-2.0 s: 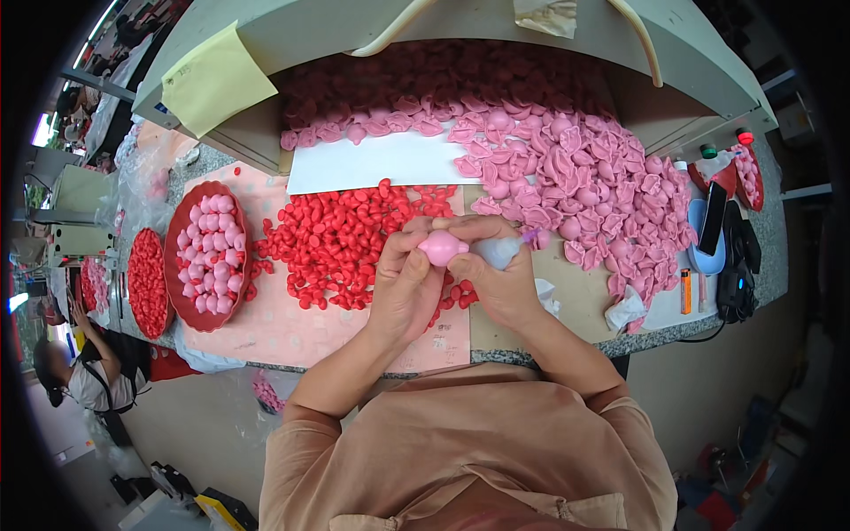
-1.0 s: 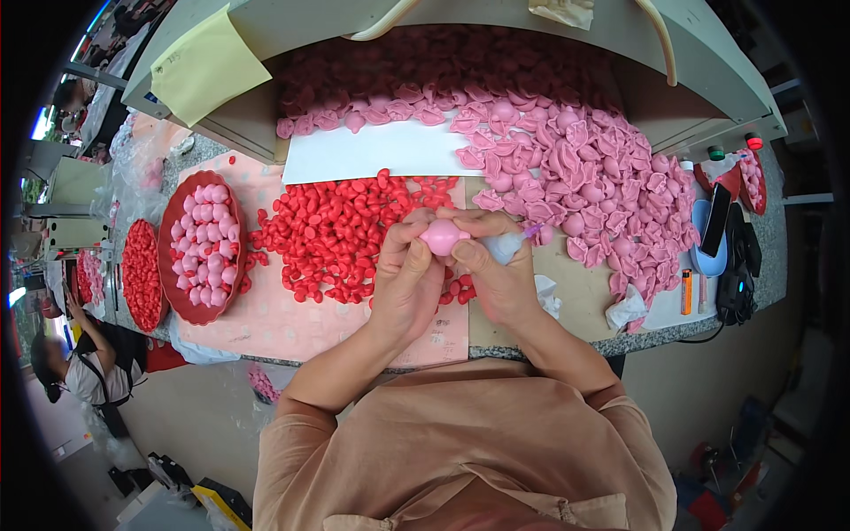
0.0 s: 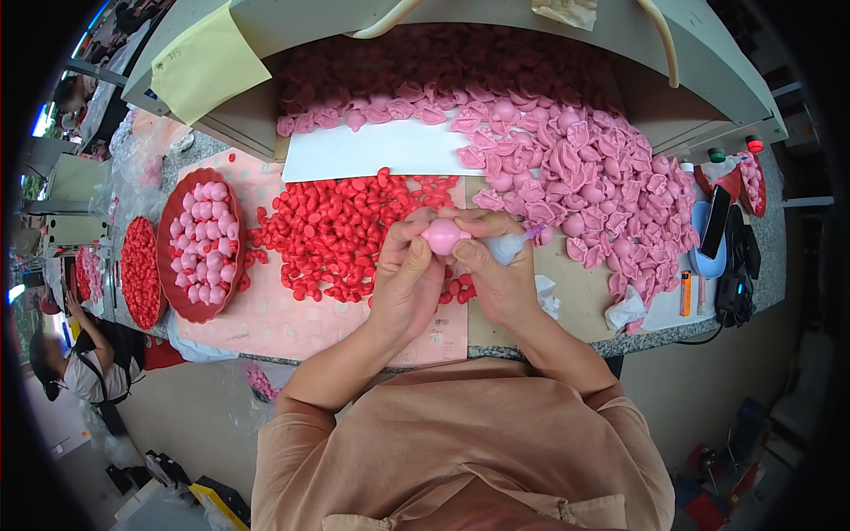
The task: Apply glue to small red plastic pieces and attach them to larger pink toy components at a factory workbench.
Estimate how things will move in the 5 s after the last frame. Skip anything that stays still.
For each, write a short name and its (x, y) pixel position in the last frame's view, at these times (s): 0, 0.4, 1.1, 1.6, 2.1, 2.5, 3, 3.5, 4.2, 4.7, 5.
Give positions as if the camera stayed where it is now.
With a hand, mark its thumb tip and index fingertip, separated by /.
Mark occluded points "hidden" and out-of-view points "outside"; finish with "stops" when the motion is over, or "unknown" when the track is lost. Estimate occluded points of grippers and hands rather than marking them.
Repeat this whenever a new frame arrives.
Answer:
small glue bottle with purple nozzle: (503, 246) (498, 248) (494, 245) (496, 239) (496, 243) (490, 241) (498, 227) (499, 230) (496, 236) stops
round pink toy body with red feet: (444, 236) (444, 232) (443, 226) (449, 227) (451, 230) (448, 226) (450, 217) (450, 234) (451, 244) stops
left hand: (410, 246)/(418, 225) (415, 246)/(418, 224) (432, 234)/(428, 206) (450, 246)/(415, 190) (448, 249)/(429, 210) (449, 247)/(428, 200) (429, 225)/(432, 195) (433, 234)/(440, 220) (435, 248)/(438, 237) stops
right hand: (458, 251)/(465, 230) (451, 253)/(455, 220) (453, 245)/(454, 212) (462, 235)/(447, 205) (466, 237)/(449, 208) (470, 231)/(452, 209) (472, 220)/(454, 204) (464, 241)/(451, 219) (462, 250)/(452, 230) stops

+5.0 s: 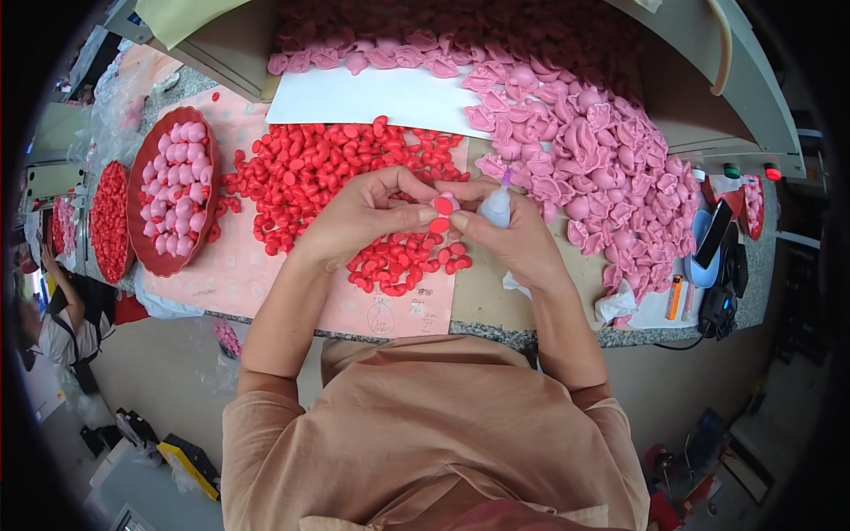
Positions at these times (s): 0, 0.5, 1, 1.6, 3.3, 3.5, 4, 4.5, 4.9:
small glue bottle with purple nozzle: (495, 207) (495, 208) (501, 198) (504, 201) hidden (500, 205) (500, 204) (505, 201) (515, 205)
round pink toy body with red feet: (444, 210) (443, 211) (445, 197) (446, 190) hidden (445, 190) (445, 189) (448, 181) (447, 190)
left hand: (430, 212)/(432, 198) (429, 213)/(431, 199) (427, 193)/(441, 184) (428, 197)/(440, 177) unknown
right hand: (457, 220)/(447, 195) (456, 220)/(447, 195) (462, 197)/(450, 175) (466, 199)/(456, 178) unknown

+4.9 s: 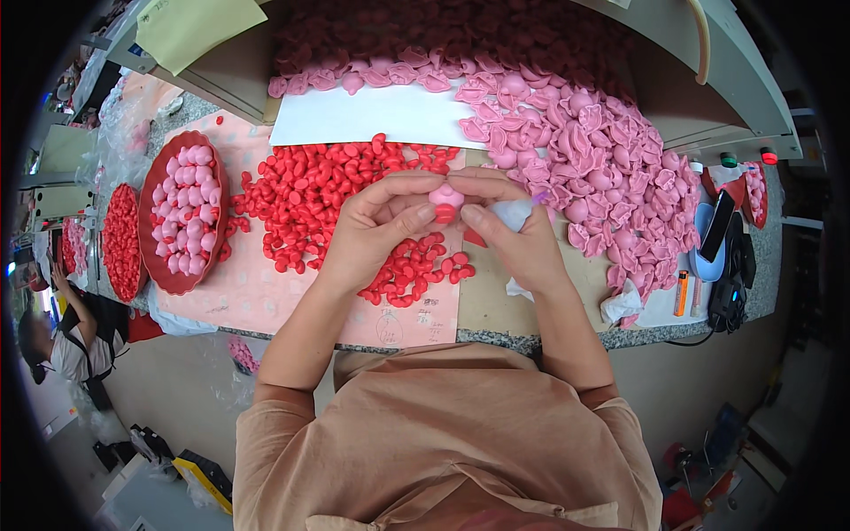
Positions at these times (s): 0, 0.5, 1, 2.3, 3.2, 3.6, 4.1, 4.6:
small glue bottle with purple nozzle: (511, 212) (506, 208) (502, 209) hidden (502, 205) (493, 205) (520, 208) (518, 202)
round pink toy body with red feet: (445, 202) (445, 202) (443, 208) (444, 208) (446, 203) (429, 189) (173, 218) hidden
left hand: (426, 208)/(436, 180) (429, 208)/(435, 183) (430, 215)/(437, 192) (431, 215)/(437, 193) (422, 193)/(452, 197) (398, 175)/(443, 188) (193, 194)/(175, 191) (374, 84)/(374, 71)

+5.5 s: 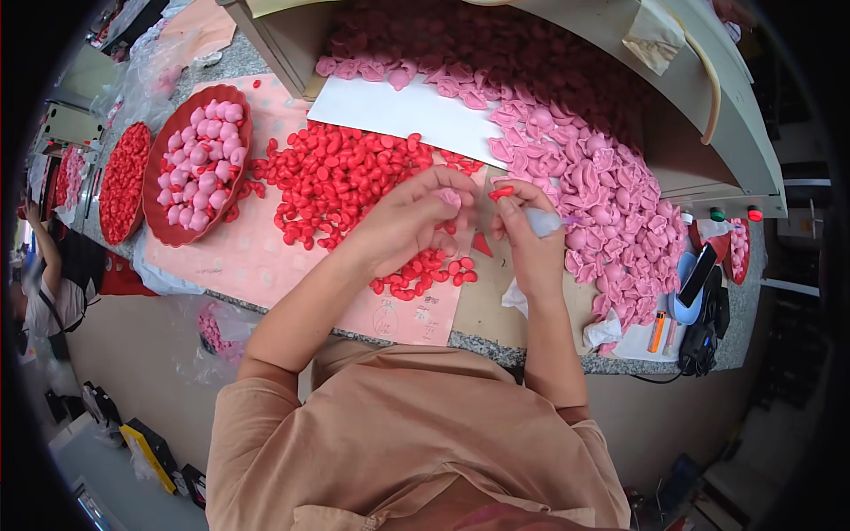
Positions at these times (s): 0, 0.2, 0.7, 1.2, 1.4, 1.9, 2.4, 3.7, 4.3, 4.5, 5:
small glue bottle with purple nozzle: (541, 222) (530, 227) (514, 230) (526, 224) (515, 226) (514, 227) (515, 228) (507, 235) (527, 213) (550, 209) (558, 217)
pink plastic half shell: (449, 199) (445, 206) (438, 206) (455, 190) (462, 193) (467, 197) (473, 202) (474, 203) (458, 184) (472, 191) (473, 206)
small red plastic feet piece: (501, 194) (489, 206) (472, 212) (484, 200) (476, 199) (478, 204) (481, 208) hidden (441, 192) (457, 200) (457, 204)
left hand: (458, 194)/(469, 186) (473, 205)/(480, 203) (469, 207)/(478, 201) (454, 196)/(462, 177) (460, 199)/(469, 172) (465, 199)/(474, 188) (466, 200)/(482, 192) (466, 213)/(477, 172) (423, 159)/(464, 158) (441, 169)/(474, 172) (449, 183)/(482, 186)
right hand: (497, 203)/(498, 192) (492, 212)/(488, 202) (472, 220)/(472, 196) (485, 210)/(486, 190) (479, 210)/(482, 190) (476, 213)/(468, 204) (477, 218)/(467, 205) (491, 211)/(467, 209) (505, 218)/(514, 207) (550, 212)/(541, 202) (557, 217)/(564, 204)

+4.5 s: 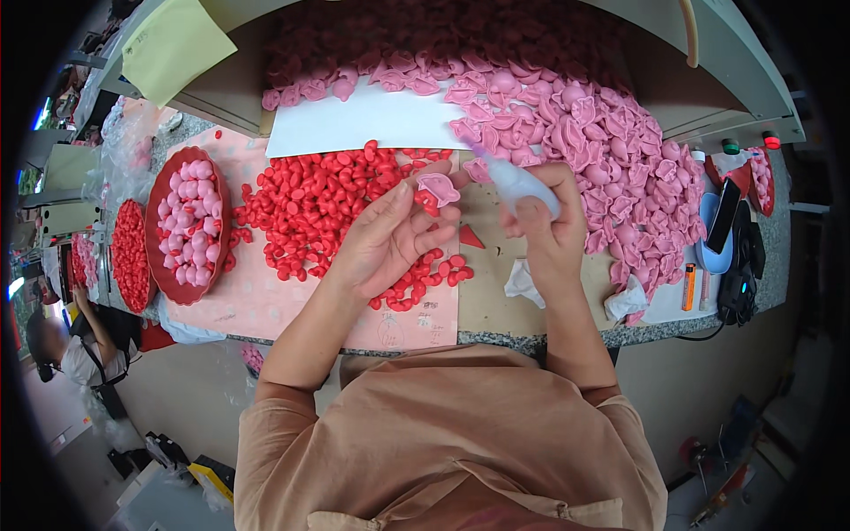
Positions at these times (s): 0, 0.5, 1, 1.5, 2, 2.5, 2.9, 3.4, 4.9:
pink plastic half shell: (438, 187) (443, 203) (445, 208) (442, 210) (441, 209) (443, 207) (441, 203) (446, 189) hidden
small red plastic feet piece: (425, 200) (425, 205) (427, 206) (425, 205) (425, 203) (426, 203) (424, 203) (443, 206) hidden
left hand: (396, 176)/(438, 164) (408, 187)/(451, 178) (411, 185)/(453, 182) (411, 184)/(454, 186) (408, 183)/(451, 189) (408, 185)/(451, 189) (407, 185)/(449, 184) (423, 200)/(443, 171) unknown
right hand: (520, 193)/(512, 182) (529, 197)/(539, 177) (512, 201)/(529, 186) (504, 206)/(523, 189) (504, 203)/(525, 187) (507, 204)/(527, 189) (503, 206)/(526, 189) (506, 203)/(532, 187) (499, 207)/(534, 184)

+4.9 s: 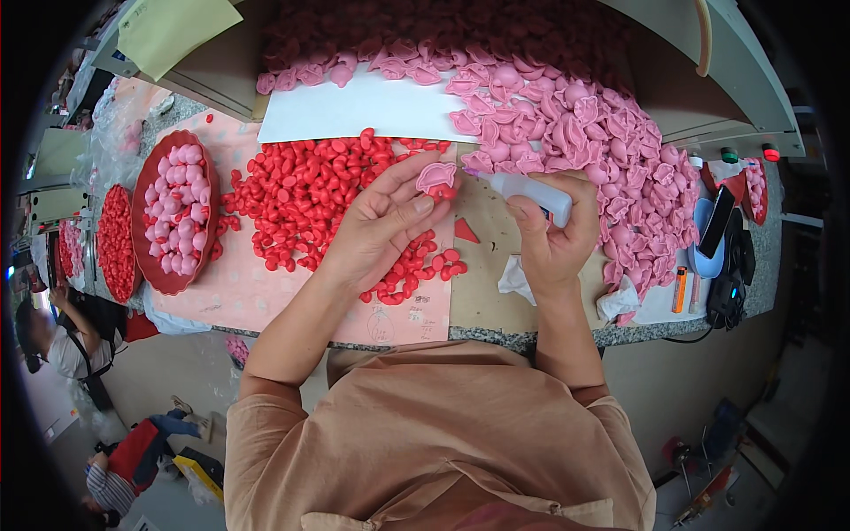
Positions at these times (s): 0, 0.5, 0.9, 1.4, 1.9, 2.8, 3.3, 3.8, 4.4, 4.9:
right hand: (498, 202)/(535, 180) (494, 204)/(532, 182) (490, 207)/(524, 183) (499, 202)/(528, 184) (493, 208)/(526, 183) (517, 198)/(541, 185) (530, 186)/(544, 181) (512, 195)/(528, 183) (506, 198)/(525, 187) (518, 189)/(537, 181)

